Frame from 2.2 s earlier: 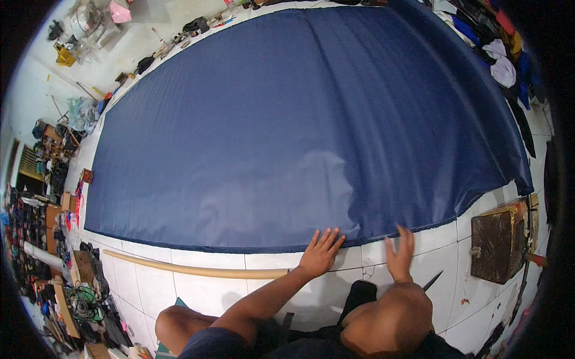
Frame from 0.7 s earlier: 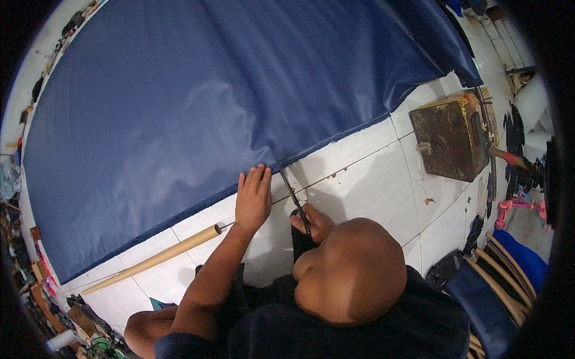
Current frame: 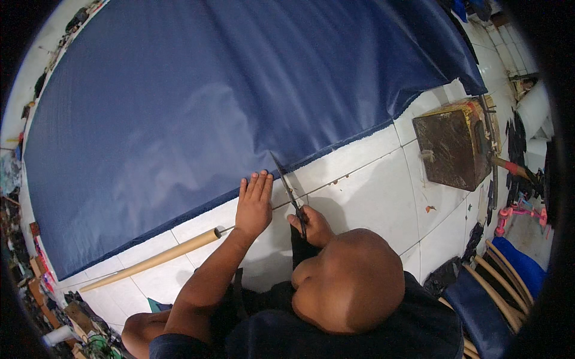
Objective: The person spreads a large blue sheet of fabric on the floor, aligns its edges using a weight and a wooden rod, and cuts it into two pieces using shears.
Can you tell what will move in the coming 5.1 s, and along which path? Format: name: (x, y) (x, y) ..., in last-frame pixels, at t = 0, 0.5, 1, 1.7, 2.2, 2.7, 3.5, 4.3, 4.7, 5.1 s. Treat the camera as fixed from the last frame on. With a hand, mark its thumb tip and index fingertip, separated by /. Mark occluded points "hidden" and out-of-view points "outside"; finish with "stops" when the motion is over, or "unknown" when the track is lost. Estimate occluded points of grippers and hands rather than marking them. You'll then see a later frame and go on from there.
black metal shears: (291, 195) (271, 156) (262, 139) (251, 106) (230, 68) (216, 39) (203, 20) outside outside outside
left hand: (264, 201)/(268, 175) (266, 202)/(267, 178) (268, 204)/(269, 179) (267, 206)/(269, 178) (271, 212)/(272, 185) (271, 216)/(274, 189) (203, 59)/(186, 50) (215, 71)/(197, 61) (210, 65)/(195, 63) outside
right hand: (288, 216)/(298, 220) (268, 177)/(281, 185) (259, 157)/(274, 171) (244, 120)/(260, 137) (226, 83)/(242, 100) (209, 49)/(223, 64) (199, 32)/(211, 45) (194, 6)/(204, 16) outside/(198, 5) outside/(199, 4)

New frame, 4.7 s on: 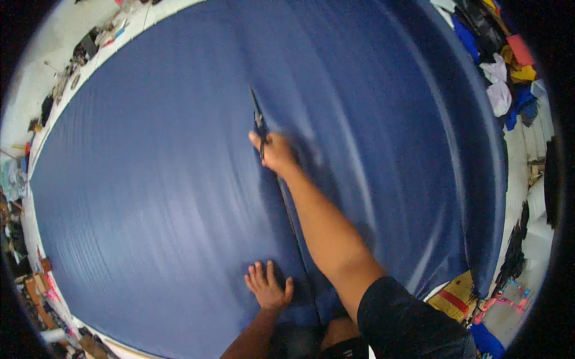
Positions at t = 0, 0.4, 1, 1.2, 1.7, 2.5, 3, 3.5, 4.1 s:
black metal shears: (259, 120) (255, 113) (260, 105) (270, 138) (246, 81) (223, 24) (213, 2) outside (375, 210)
left hand: (284, 272)/(264, 259) (235, 114)/(213, 103) unknown
right hand: (248, 136)/(262, 153) (253, 139)/(264, 153) (261, 128)/(271, 141) (269, 162)/(280, 172) (242, 112)/(254, 124) (224, 51)/(238, 65) (216, 22)/(226, 37) (230, 25)/(245, 36) (354, 232)/(379, 221)

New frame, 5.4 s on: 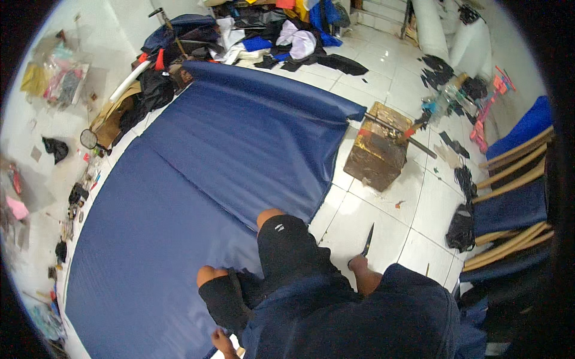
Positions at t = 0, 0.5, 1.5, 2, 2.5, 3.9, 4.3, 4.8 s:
large blue fabric sheet: (252, 144) (252, 144) (213, 61) (183, 60) (136, 78) (48, 271) (48, 296) (50, 315)
left hand: (220, 327)/(221, 328) (224, 303)/(208, 296) (193, 152)/(197, 171) (172, 114)/(176, 125) (118, 127)/(128, 134) (47, 298)/(48, 297) (46, 314)/(47, 311) (49, 326)/(50, 320)
right hand: (353, 260)/(357, 260) (293, 238)/(286, 226) (290, 89)/(283, 83) (185, 83)/(199, 101) (81, 165)/(94, 152) outside unknown

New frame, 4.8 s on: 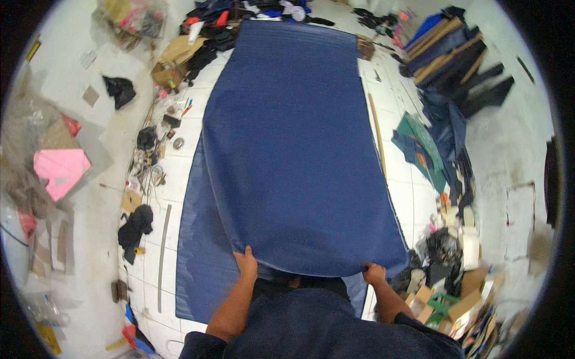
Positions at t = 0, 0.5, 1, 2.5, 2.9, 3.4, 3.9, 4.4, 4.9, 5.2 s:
large blue fabric sheet: (292, 153) (304, 232) (299, 286) (291, 290) (288, 292) (280, 279) (287, 292) (285, 288) (284, 275) (283, 301)
round red can weight: (285, 330) (285, 330) (285, 330) (285, 330) (285, 330) (285, 330) (285, 329) (278, 352) stops
left hand: (248, 247)/(236, 243) (242, 293)/(234, 288) (235, 332)/(229, 327) (235, 314)/(238, 310) (224, 312)/(224, 307) (217, 313)/(215, 310) (231, 313)/(230, 315) (223, 314)/(224, 315) (211, 309)/(212, 305) (200, 310)/(193, 307)
right hand: (363, 272)/(364, 267) (357, 309)/(357, 304) (346, 346)/(344, 338) (334, 323)/(335, 318) (334, 326)/(335, 322) (294, 339)/(302, 336) (285, 333)/(290, 329) (278, 354)/(282, 349) (313, 327)/(318, 326) (339, 325)/(339, 326)

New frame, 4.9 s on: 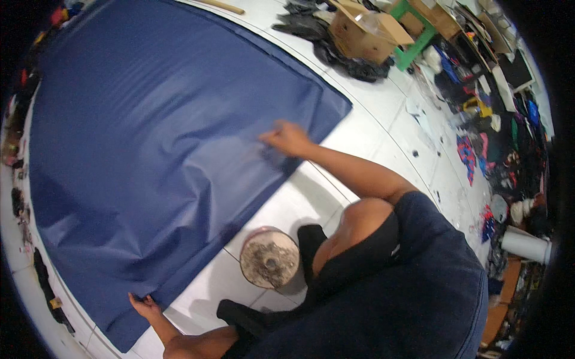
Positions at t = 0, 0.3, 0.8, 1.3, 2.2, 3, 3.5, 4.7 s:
large blue fabric sheet: (171, 144) (147, 134) (140, 152) (177, 123) (195, 111) (206, 120) (211, 117) (204, 133)
left hand: (130, 290)/(132, 285) (93, 294)/(91, 299) (136, 305)/(136, 309) (142, 305)/(144, 304) (147, 303)/(154, 306) (153, 303)/(153, 308) (149, 301)/(158, 308) (156, 303)/(160, 306)
right hand: (270, 143)/(282, 140) (324, 122)/(329, 128) (337, 101)/(338, 101) (343, 110)/(353, 110) (351, 106)/(357, 106) (357, 112)/(359, 109) (328, 112)/(338, 100) (331, 111)/(339, 100)

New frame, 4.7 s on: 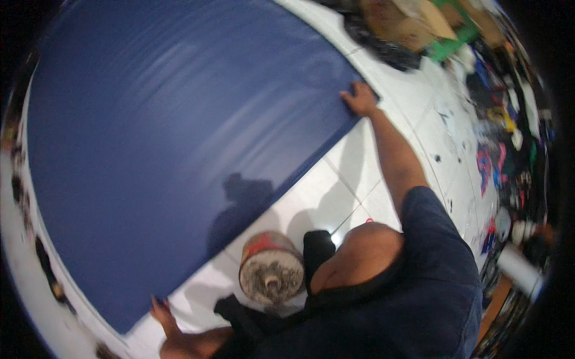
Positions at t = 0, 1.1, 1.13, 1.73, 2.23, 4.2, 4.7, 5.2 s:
large blue fabric sheet: (184, 121) (121, 218) (121, 216) (113, 103) stops
round red can weight: (271, 269) (271, 269) (271, 269) (271, 269) (260, 273) hidden hidden hidden
left hand: (150, 300)/(154, 302) (137, 317)/(144, 317) (137, 316)/(144, 316) (189, 277)/(171, 269) (190, 277)/(171, 269) (31, 156)/(43, 178) unknown
right hand: (334, 94)/(344, 82) (274, 197)/(259, 188) (275, 196)/(261, 187) (264, 209)/(256, 194) (284, 292)/(270, 274) (504, 113)/(503, 124) (427, 5)/(431, 15) unknown

